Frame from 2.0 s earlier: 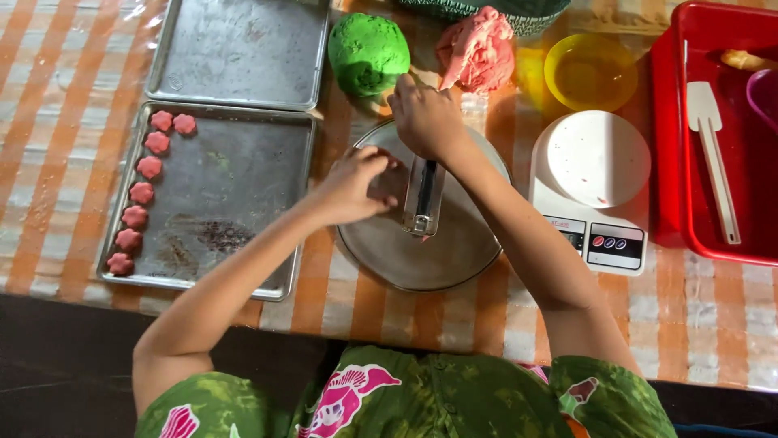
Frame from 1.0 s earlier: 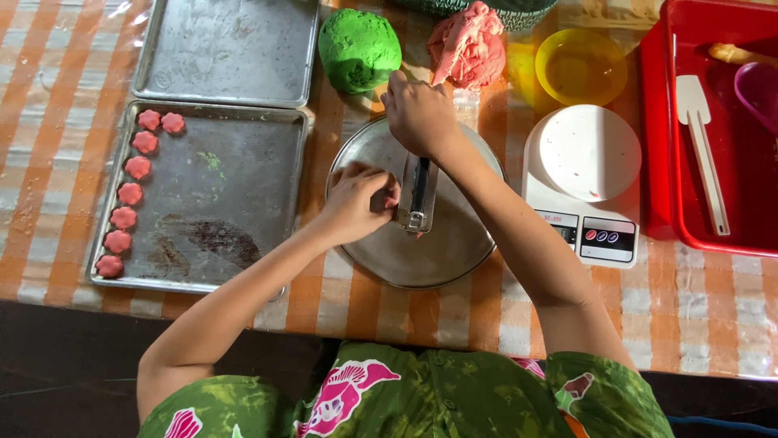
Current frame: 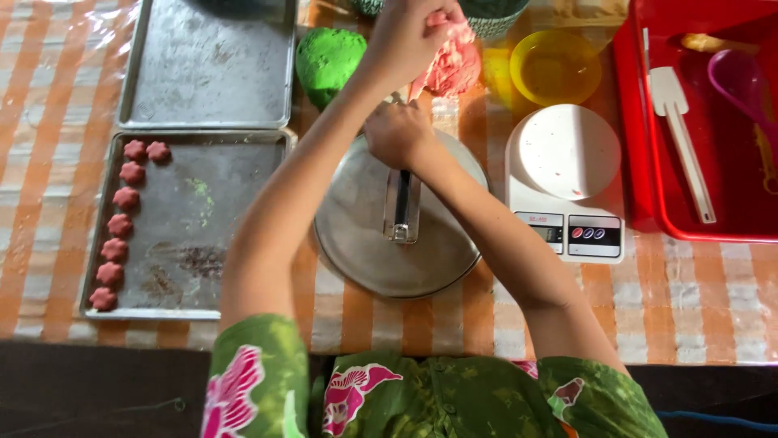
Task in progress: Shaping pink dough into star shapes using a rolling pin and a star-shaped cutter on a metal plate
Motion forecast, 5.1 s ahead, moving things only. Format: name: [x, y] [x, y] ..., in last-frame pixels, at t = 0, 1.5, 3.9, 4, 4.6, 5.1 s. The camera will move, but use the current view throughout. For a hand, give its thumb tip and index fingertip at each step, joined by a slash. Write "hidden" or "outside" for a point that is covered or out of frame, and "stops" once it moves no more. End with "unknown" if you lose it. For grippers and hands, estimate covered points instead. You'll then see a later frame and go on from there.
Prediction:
metal dough cutter: [402, 204] [406, 235] hidden hidden hidden hidden
left hand: [444, 21]/[454, 27] [415, 311]/[368, 236] unknown
right hand: [367, 126]/[377, 121] [348, 174]/[367, 176] [442, 74]/[419, 75] [441, 113]/[419, 109] [434, 189]/[430, 181] [435, 189]/[428, 178]

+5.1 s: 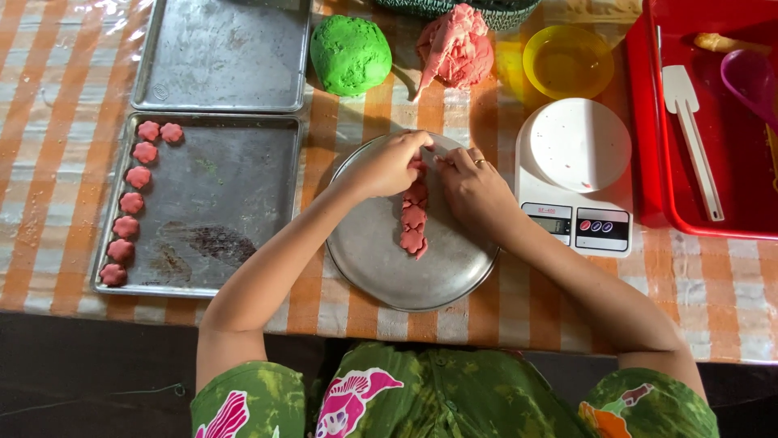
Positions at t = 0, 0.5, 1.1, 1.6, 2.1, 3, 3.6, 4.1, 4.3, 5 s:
pink dough star: [417, 165] [421, 156] [155, 147] [166, 151] stops
left hand: [417, 174]/[430, 149] [424, 171]/[430, 151] [150, 143]/[142, 133] [158, 151]/[152, 142] [171, 154]/[155, 145] [411, 206]/[412, 187] [415, 204]/[410, 186] [419, 201]/[418, 188] [412, 195]/[415, 190] [412, 183]/[420, 183]
right hand: [446, 178]/[439, 167] [437, 171]/[432, 158] [435, 181]/[424, 175] [435, 181]/[423, 175] [436, 183]/[423, 176] [432, 196]/[425, 181] [430, 195]/[428, 186] [432, 194]/[432, 185] [437, 188]/[435, 178] [419, 207]/[421, 177]

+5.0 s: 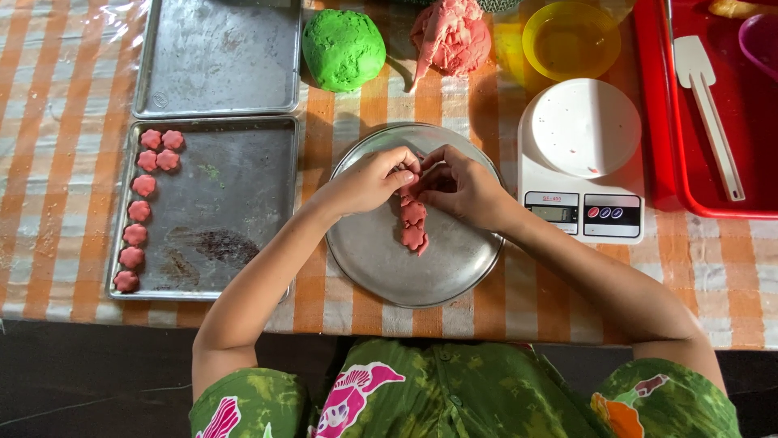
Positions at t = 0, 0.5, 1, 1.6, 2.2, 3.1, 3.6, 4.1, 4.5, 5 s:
pink dough star: [407, 183] [404, 179] [408, 160] [414, 166] [412, 172] [411, 177] [414, 168] [418, 175] [416, 176] [321, 174]
left hand: [409, 177]/[417, 177] [412, 188]/[415, 177] [417, 165]/[419, 155] [423, 174]/[425, 161] [421, 176]/[423, 162] [421, 187]/[426, 160] [416, 170]/[417, 151] [421, 176]/[421, 162] [422, 181]/[423, 164] [324, 179]/[326, 162]
right hand: [417, 202]/[418, 170] [419, 199]/[420, 172] [417, 191]/[412, 180] [419, 177]/[420, 173] [424, 173]/[425, 176] [428, 176]/[425, 177] [430, 174]/[424, 173] [425, 174]/[425, 177] [423, 172]/[422, 177] [426, 180]/[420, 173]

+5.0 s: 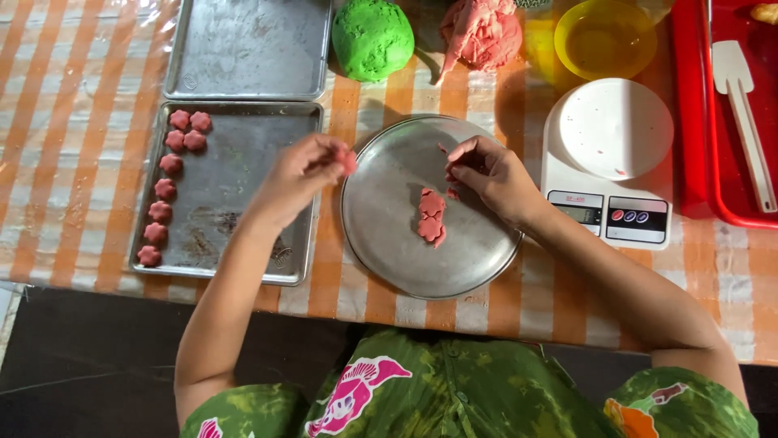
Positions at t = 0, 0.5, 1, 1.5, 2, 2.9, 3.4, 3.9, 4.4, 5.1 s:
pink dough star: [346, 161] [432, 184] [434, 177] [346, 144] [191, 165] stops
pink dough star: [432, 204] [432, 204] [432, 204] [432, 204] [432, 204] [432, 204] [432, 204] [434, 207] [432, 208] [422, 177]
pink dough star: [430, 229] [430, 229] [430, 229] [430, 229] [430, 229] [430, 229] [430, 229] [430, 229] [430, 229] [434, 190]
left hand: [347, 167]/[350, 150] [430, 186]/[435, 167] [435, 175]/[440, 162] [344, 148]/[351, 130] [186, 166]/[184, 155] [196, 168]/[185, 156] [274, 155]/[263, 128] [427, 206]/[438, 190] [429, 212]/[438, 198] [423, 175]/[437, 170]
right hand: [448, 173]/[443, 166] [446, 175]/[438, 167] [450, 171]/[446, 169] [453, 177]/[445, 167] [455, 174]/[448, 166] [456, 174]/[448, 166] [455, 181]/[442, 173] [458, 189]/[449, 184] [457, 183]/[449, 180] [449, 182]/[439, 189]

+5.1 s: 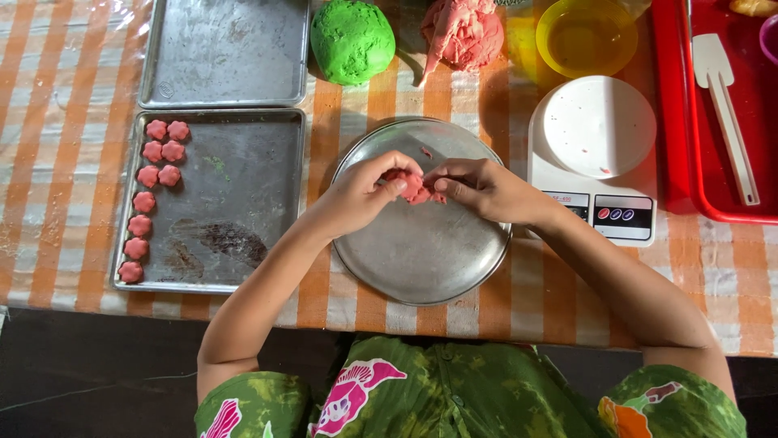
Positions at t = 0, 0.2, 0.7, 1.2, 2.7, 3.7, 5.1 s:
pink dough star: [406, 183] [411, 180] [413, 188] [408, 189] [411, 200] [414, 203] [161, 200]
pink dough star: [419, 195] [422, 195] [428, 205] [425, 201] [412, 221] [413, 222] [407, 220]
left hand: [407, 180]/[421, 175] [411, 175]/[425, 164] [420, 193]/[425, 175] [422, 198]/[421, 173] [415, 197]/[414, 189] [417, 204]/[419, 190] [153, 202]/[148, 195]

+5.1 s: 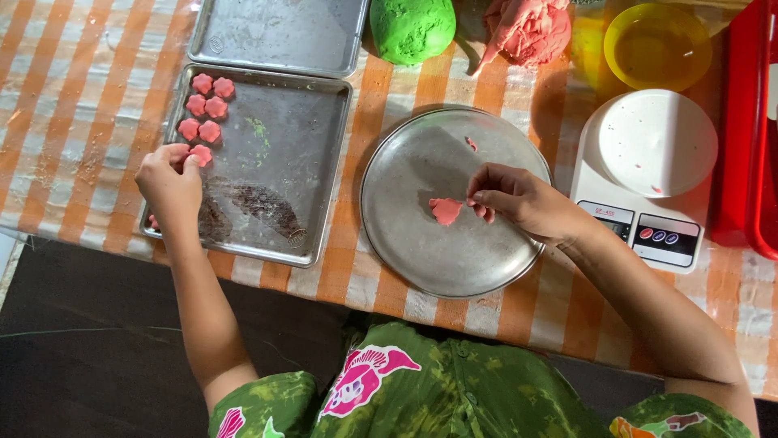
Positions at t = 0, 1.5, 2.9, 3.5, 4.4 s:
left hand: [191, 157]/[187, 149] [218, 133]/[201, 130] [219, 142]/[195, 128] [215, 135]/[196, 131] [447, 228]/[454, 203]

